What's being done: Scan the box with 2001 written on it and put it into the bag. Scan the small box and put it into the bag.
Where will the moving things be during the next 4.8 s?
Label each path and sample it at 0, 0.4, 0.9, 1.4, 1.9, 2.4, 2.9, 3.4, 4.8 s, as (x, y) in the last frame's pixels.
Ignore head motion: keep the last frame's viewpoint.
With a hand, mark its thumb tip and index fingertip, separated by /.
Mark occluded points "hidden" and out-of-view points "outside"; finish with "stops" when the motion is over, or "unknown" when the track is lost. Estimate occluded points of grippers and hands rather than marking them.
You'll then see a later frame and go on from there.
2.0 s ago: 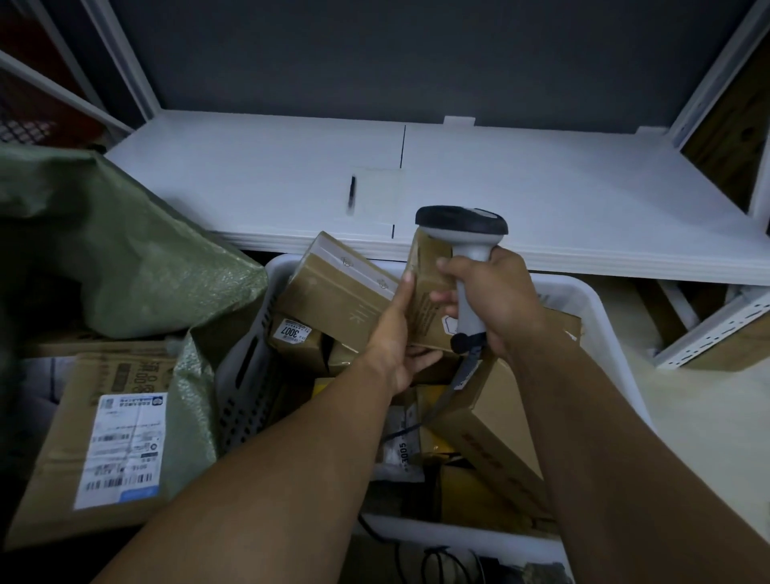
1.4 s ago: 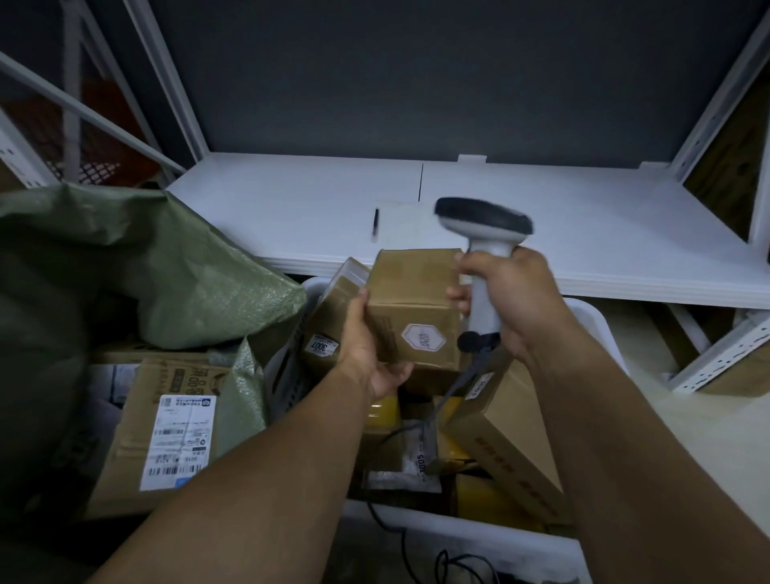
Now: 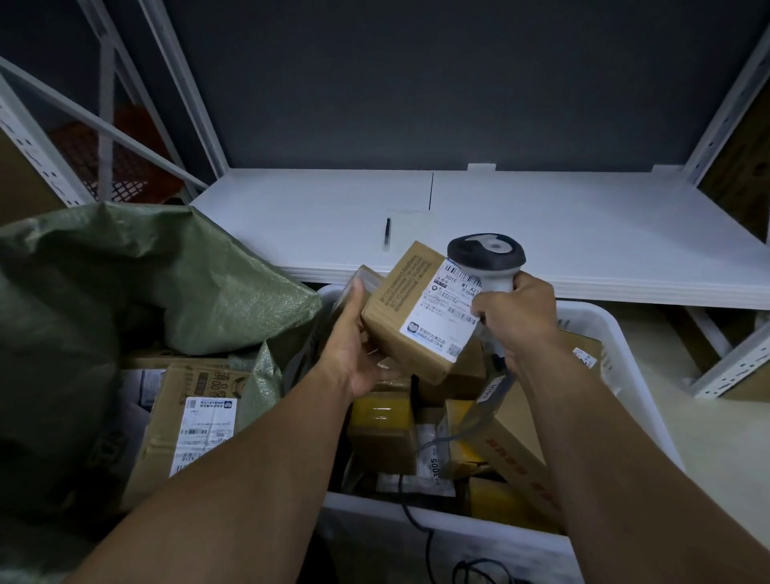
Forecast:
gray handheld barcode scanner: (491, 277) (495, 273) (477, 279) (503, 267) (518, 264) (515, 262) (538, 259) (556, 259) (363, 277)
cardboard box with 2001 sticker: (423, 312) (443, 319) (429, 322) (380, 307) (384, 307) (383, 306) (379, 310) (366, 302) (93, 447)
left hand: (362, 277)/(399, 305) (409, 312)/(424, 336) (409, 331)/(410, 324) (377, 327)/(350, 294) (382, 326)/(358, 292) (381, 325)/(357, 291) (381, 325)/(353, 291) (370, 324)/(338, 286) (143, 321)/(182, 325)
right hand: (476, 306)/(478, 289) (484, 302)/(481, 281) (468, 300)/(466, 283) (465, 261)/(467, 272) (478, 255)/(482, 265) (479, 257)/(483, 268) (497, 251)/(505, 268) (508, 250)/(526, 272) (318, 272)/(338, 293)

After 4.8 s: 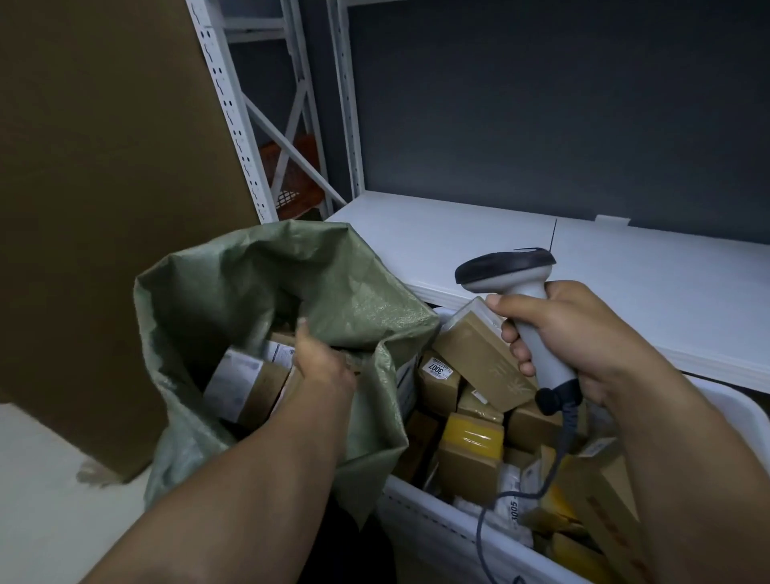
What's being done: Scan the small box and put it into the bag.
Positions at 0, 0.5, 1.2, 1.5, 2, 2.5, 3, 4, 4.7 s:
gray handheld barcode scanner: (523, 311) (536, 327) (580, 349) (573, 350) (580, 352) (608, 346) (623, 328) (631, 331) (669, 334)
small box with yellow tape: (469, 455) (469, 455) (469, 455) (476, 465) (502, 458) (517, 368) (475, 313) (482, 309) (478, 302)
left hand: (316, 307)/(333, 316) (404, 319)/(392, 308) (491, 396)/(457, 400) (503, 434)/(444, 413) (503, 457)/(453, 397) (506, 404)/(452, 328) (481, 367)/(425, 303) (471, 359)/(444, 296) (465, 349)/(442, 287)
right hand: (485, 299)/(498, 319) (498, 318)/(510, 334) (551, 337)/(554, 347) (547, 339)/(550, 350) (552, 339)/(555, 350) (576, 329)/(579, 346) (594, 305)/(585, 320) (611, 292)/(593, 309) (647, 293)/(626, 312)

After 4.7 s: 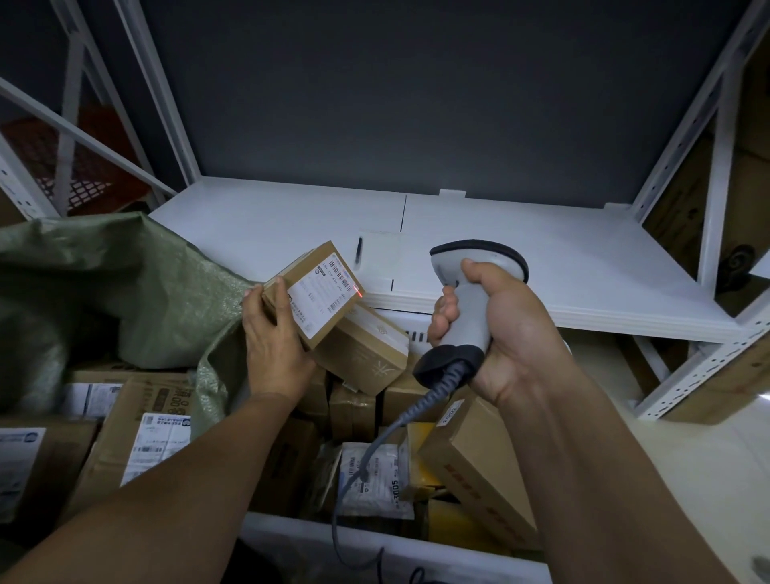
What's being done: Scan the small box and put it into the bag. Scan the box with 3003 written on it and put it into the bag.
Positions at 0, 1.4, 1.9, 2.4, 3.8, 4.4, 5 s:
gray handheld barcode scanner: (472, 303) (483, 304) (409, 292) (342, 295) (485, 336) (515, 347) (502, 323)
small box with yellow tape: (314, 294) (318, 293) (271, 267) (92, 304) (156, 334) stops
cardboard box with red print and 3003 sticker: (484, 470) (484, 470) (484, 470) hidden (494, 469) (498, 455) (426, 341)
left hand: (314, 346)/(274, 282) (315, 346)/(276, 279) (289, 304)/(197, 288) (61, 308)/(95, 358) (465, 406)/(453, 407) (486, 409)/(467, 415) (424, 387)/(382, 302)
right hand: (449, 266)/(436, 287) (458, 265)/(440, 282) (379, 282)/(384, 288) (310, 286)/(312, 294) (456, 329)/(459, 338) (482, 337)/(484, 347) (477, 319)/(475, 327)

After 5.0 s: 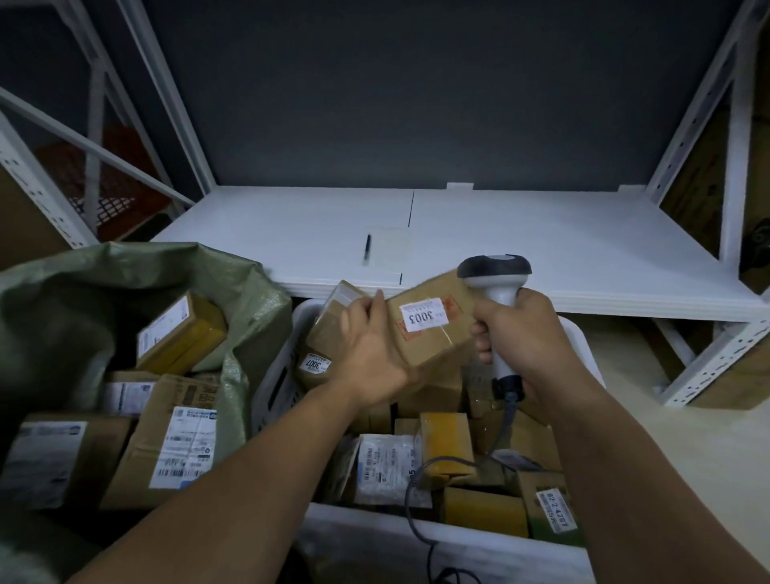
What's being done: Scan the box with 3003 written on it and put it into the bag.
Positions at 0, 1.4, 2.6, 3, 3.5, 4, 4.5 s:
gray handheld barcode scanner: (500, 306) (444, 319) (493, 293) (483, 299) (480, 310) (453, 289) (446, 297)
cardboard box with red print and 3003 sticker: (428, 328) (389, 372) (383, 287) (400, 324) (409, 316) (345, 248) (321, 257)
left hand: (430, 373)/(386, 293) (343, 339)/(371, 371) (372, 326)/(373, 306) (371, 337)/(379, 321) (393, 328)/(392, 337) (363, 308)/(328, 294) (345, 312)/(299, 299)
right hand: (476, 303)/(474, 311) (431, 326)/(434, 322) (462, 290)/(472, 283) (462, 310)/(466, 299) (469, 320)/(471, 316) (426, 296)/(427, 300) (415, 299)/(425, 312)

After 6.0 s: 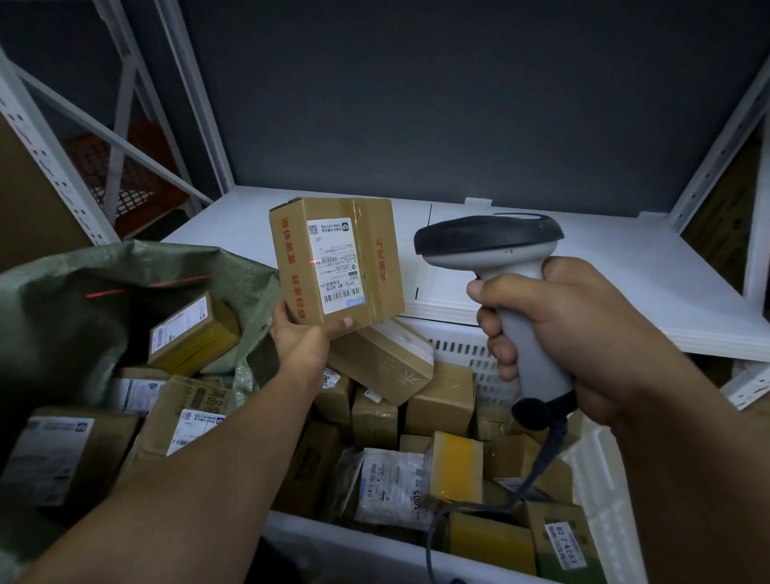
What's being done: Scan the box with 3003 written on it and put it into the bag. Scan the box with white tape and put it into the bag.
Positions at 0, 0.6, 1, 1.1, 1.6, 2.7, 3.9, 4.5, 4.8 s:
gray handheld barcode scanner: (511, 295) (496, 316) (505, 315) (504, 313) (440, 289) (393, 310) (445, 331) (448, 328) (477, 326)
cardboard box with red print and 3003 sticker: (337, 264) (336, 264) (332, 266) (333, 265) (244, 222) (135, 355) stops
cardboard box with white tape: (383, 359) (383, 359) (383, 359) (383, 359) (383, 359) (383, 359) (382, 344) (382, 341) (397, 353)
left hand: (358, 321)/(298, 294) (356, 321)/(299, 296) (346, 334)/(301, 303) (346, 332)/(304, 304) (278, 286)/(267, 276) (228, 307)/(199, 297) (357, 315)/(321, 351) (371, 336)/(344, 313) (387, 384)/(346, 293)
right hand: (468, 289)/(478, 307) (458, 312)/(472, 327) (467, 310)/(484, 328) (465, 308)/(482, 325) (399, 285)/(408, 301) (359, 305)/(368, 318) (419, 324)/(425, 336) (422, 321)/(426, 333) (449, 328)/(451, 334)

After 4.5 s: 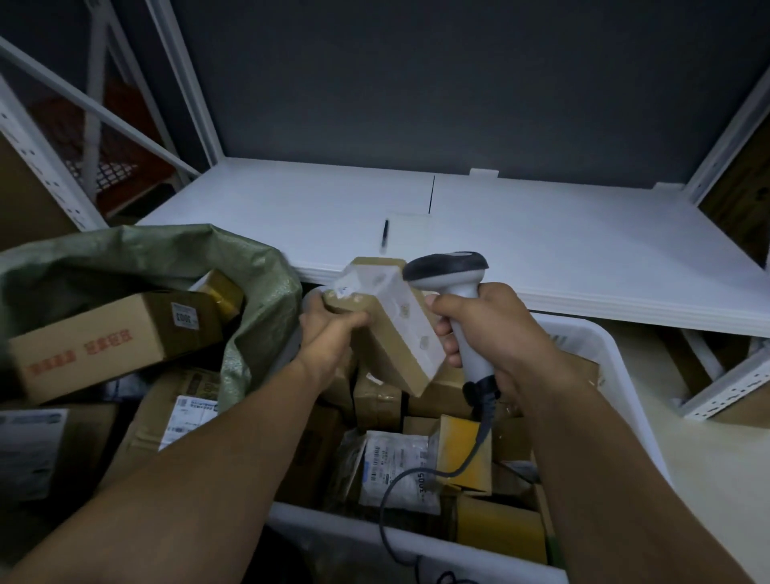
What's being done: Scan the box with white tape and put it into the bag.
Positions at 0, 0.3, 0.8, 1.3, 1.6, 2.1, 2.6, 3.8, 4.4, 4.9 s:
gray handheld barcode scanner: (460, 307) (493, 305) (512, 323) (515, 303) (525, 305) (525, 298) (486, 314) (532, 309) (516, 302) (430, 294)
cardboard box with white tape: (385, 323) (404, 336) (427, 332) (417, 326) (431, 308) (442, 313) (409, 307) (344, 322) (352, 295) (173, 233)
left hand: (371, 316)/(341, 291) (391, 370)/(344, 270) (401, 394)/(379, 262) (361, 282)/(378, 290) (378, 296)/(406, 300) (394, 321)/(407, 341) (410, 341)/(407, 335) (339, 370)/(322, 325) (355, 350)/(350, 317) (253, 260)/(258, 261)
right hand: (429, 300)/(434, 313) (462, 308)/(464, 315) (479, 311)/(484, 307) (475, 296)/(481, 297) (480, 305)/(483, 300) (479, 306)/(489, 296) (449, 325)/(453, 317) (481, 294)/(482, 299) (470, 280)/(470, 293) (379, 278)/(390, 290)

